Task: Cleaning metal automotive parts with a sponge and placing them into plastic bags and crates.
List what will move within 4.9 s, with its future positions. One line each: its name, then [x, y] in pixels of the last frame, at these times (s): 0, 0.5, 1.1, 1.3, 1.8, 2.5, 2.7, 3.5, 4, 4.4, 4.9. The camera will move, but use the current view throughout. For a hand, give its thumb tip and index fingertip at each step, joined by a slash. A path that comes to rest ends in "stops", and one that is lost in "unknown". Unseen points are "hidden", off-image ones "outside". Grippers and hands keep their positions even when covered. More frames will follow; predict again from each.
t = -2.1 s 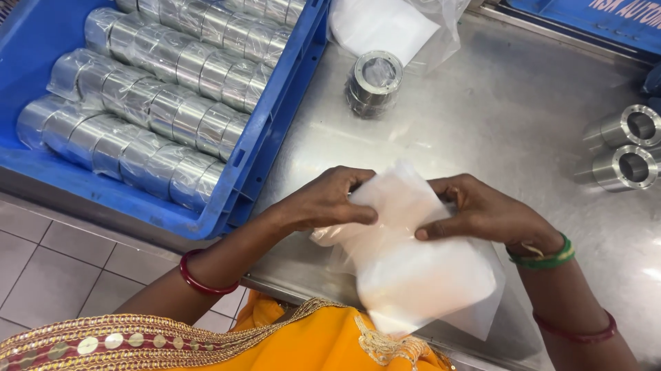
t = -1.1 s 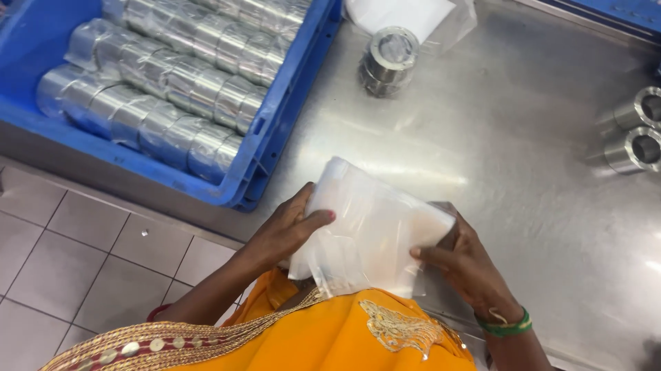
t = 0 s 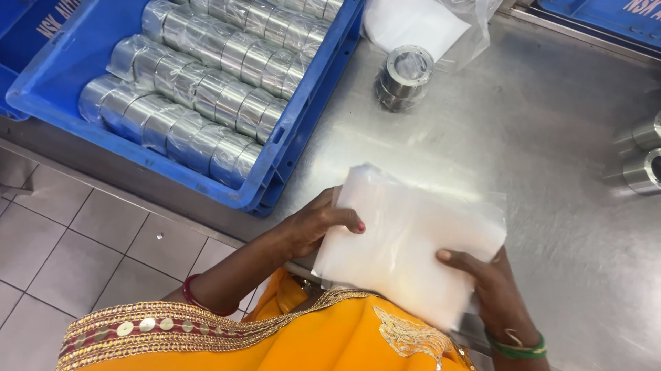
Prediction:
stack of clear plastic bags: [411, 245] [415, 256] [409, 256] [410, 256] [419, 235] [419, 201] [429, 210] [413, 259] [424, 268] [439, 266] [421, 254]
left hand: [359, 229]/[371, 210] [363, 253]/[373, 214] [367, 233]/[366, 199] [366, 231]/[370, 202] [371, 199]/[372, 179] [369, 184]/[377, 174] [364, 180]/[365, 163] [361, 244]/[366, 227] [379, 245]/[377, 227] [388, 248]/[388, 229] [381, 231]/[375, 216]
right hand: [438, 256]/[450, 232] [450, 277]/[466, 253] [441, 269]/[446, 251] [443, 267]/[448, 247] [461, 245]/[462, 238] [484, 236]/[530, 174] [490, 235]/[520, 189] [445, 257]/[446, 238] [446, 282]/[458, 260] [462, 284]/[475, 252] [447, 263]/[458, 251]

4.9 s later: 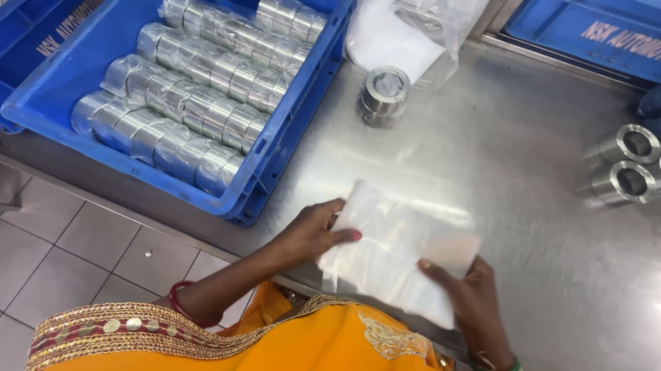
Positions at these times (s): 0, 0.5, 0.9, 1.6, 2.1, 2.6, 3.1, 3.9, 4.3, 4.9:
stack of clear plastic bags: [398, 253] [402, 267] [410, 260] [390, 201] [386, 197] [395, 206] [394, 188] stops
plastic-wrapped steel ring: [385, 89] [385, 89] [385, 89] [373, 76] [378, 84] [351, 147] [343, 153] stops
shiny steel sleeve ring: [622, 182] [622, 182] [622, 182] [622, 182] [622, 182] [622, 182] [622, 182] [622, 182] [622, 182] [570, 210]
left hand: [362, 233]/[357, 220] [365, 253]/[370, 239] [374, 248]/[379, 224] [380, 107]/[370, 65] [386, 110]/[383, 61] [359, 175]/[357, 117] [371, 200]/[373, 143] [416, 235]/[410, 235] [427, 224]/[432, 220] [452, 232]/[438, 229]
right hand: [427, 265]/[438, 254] [445, 282]/[455, 253] [437, 277]/[444, 261] [412, 218]/[425, 206] [411, 214]/[417, 203] [406, 215]/[410, 205] [478, 215]/[498, 198] [636, 114]/outside [612, 135]/[646, 119] [525, 213]/[590, 195]

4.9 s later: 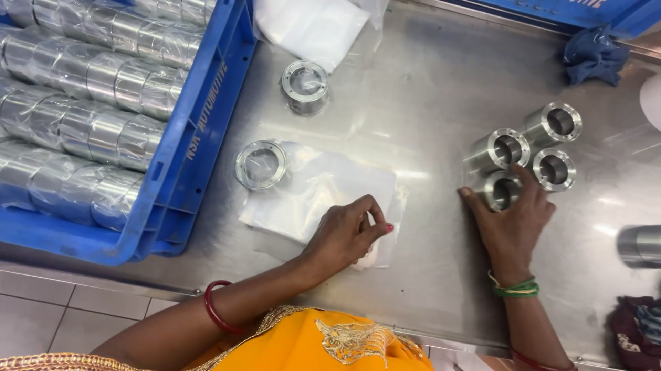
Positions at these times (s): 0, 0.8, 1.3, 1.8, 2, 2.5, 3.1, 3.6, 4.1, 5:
shiny steel sleeve ring: [500, 192] [386, 242] [384, 218] [410, 212] [423, 210] [410, 98] stops
shiny steel sleeve ring: [500, 150] [500, 150] [500, 150] [500, 150] [500, 150] [484, 150] [414, 211] [374, 190] [370, 197] [420, 193]
left hand: [389, 230]/[376, 228] [411, 212]/[397, 205] [366, 237]/[365, 200] [412, 230]/[401, 217] [393, 241]/[382, 198] [352, 221]/[351, 220] [358, 222]/[349, 225] [354, 193]/[342, 196] [372, 236]/[384, 176] [387, 259]/[380, 211]
right hand: [463, 193]/[522, 168] [377, 240]/[396, 200] [400, 241]/[398, 233] [395, 226]/[419, 190] [420, 184]/[442, 159] [457, 140]/[479, 116] [399, 222]/[416, 170] [373, 190]/[388, 173] [396, 217]/[400, 197] [415, 162]/[438, 141]

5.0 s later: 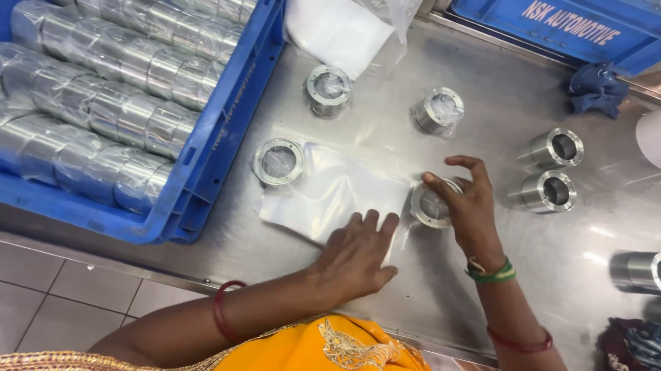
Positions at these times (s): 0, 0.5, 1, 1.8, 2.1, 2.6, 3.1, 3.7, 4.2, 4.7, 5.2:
shiny steel sleeve ring: [435, 202] [396, 135] stops
shiny steel sleeve ring: [547, 192] [532, 189] [466, 189] [399, 224] [381, 227] [383, 220] [370, 203] [432, 209] [451, 157] stops
shiny steel sleeve ring: [555, 148] [555, 148] [555, 148] [555, 148] [555, 148] [555, 148] [555, 148] [555, 148] [532, 158] [418, 226] [378, 239]
left hand: [395, 266]/[389, 219] [368, 246]/[361, 245] [358, 237]/[357, 217] [366, 235]/[349, 234] [352, 224]/[344, 230] [402, 208]/[388, 218] [365, 216]/[360, 189] [386, 265]/[378, 217] [364, 255]/[356, 253] [362, 229]/[352, 228] [400, 215]/[386, 215]
right hand: [426, 174]/[447, 156] [506, 176]/[533, 165] [438, 199]/[471, 167] [407, 241]/[401, 199] [376, 231]/[390, 208] [365, 225]/[383, 198] [387, 228]/[374, 222] [427, 190]/[439, 175] [516, 158]/[545, 142] [405, 238]/[427, 191] [372, 229]/[383, 213]

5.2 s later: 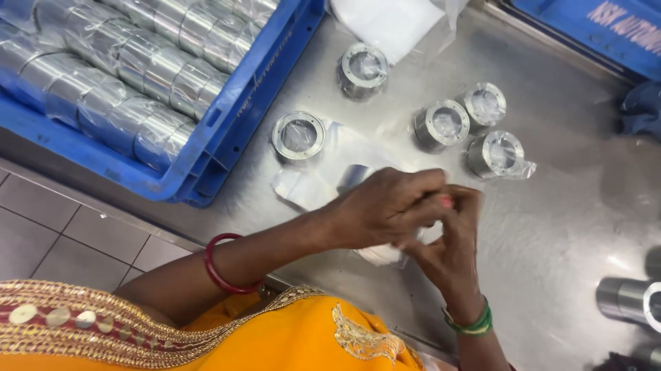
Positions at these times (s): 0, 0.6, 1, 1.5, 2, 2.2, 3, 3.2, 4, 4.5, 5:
shiny steel sleeve ring: [482, 106] [482, 106] [482, 106] [482, 106] [482, 106] [482, 106] [482, 106] [482, 106] [498, 125] hidden hidden
shiny steel sleeve ring: [442, 125] [442, 125] [442, 125] [442, 125] [442, 125] [442, 125] [442, 139] [428, 118] [466, 138] hidden hidden
shiny steel sleeve ring: [496, 156] [496, 156] [496, 156] [496, 156] [496, 156] [496, 156] [495, 146] [484, 171] [511, 189] hidden hidden
shiny steel sleeve ring: [423, 222] [426, 192] [443, 196] [468, 141] [486, 100] [504, 115] hidden hidden hidden hidden outside
left hand: [446, 202]/[429, 200] [397, 206]/[401, 177] [434, 211]/[422, 206] [365, 276]/[373, 255] [353, 271]/[353, 260] [351, 248]/[348, 236] [456, 163]/[472, 94] [451, 135]/[455, 72] [499, 154]/[514, 114] unknown
right hand: [406, 214]/[419, 200] [415, 233]/[414, 218] [415, 215]/[452, 187] unknown

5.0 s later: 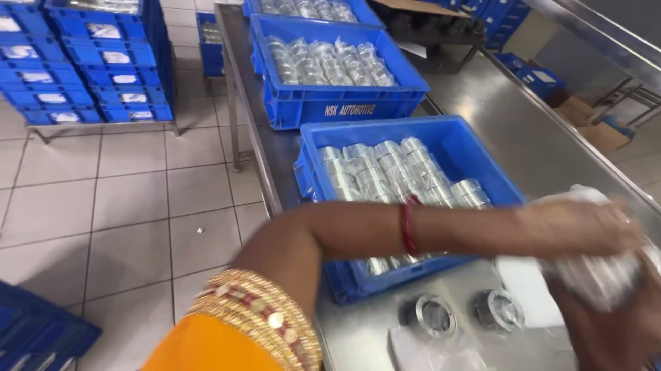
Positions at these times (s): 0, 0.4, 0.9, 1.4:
shiny steel sleeve ring: [599, 273] [481, 125] [467, 149] [465, 153]
left hand: [600, 248]/[623, 247] [481, 110]/[503, 107] [444, 135]/[475, 140] [440, 147]/[452, 146]
right hand: [518, 255]/[585, 227] [457, 136]/[510, 109] [465, 156]/[475, 145] [477, 171]/[475, 151]

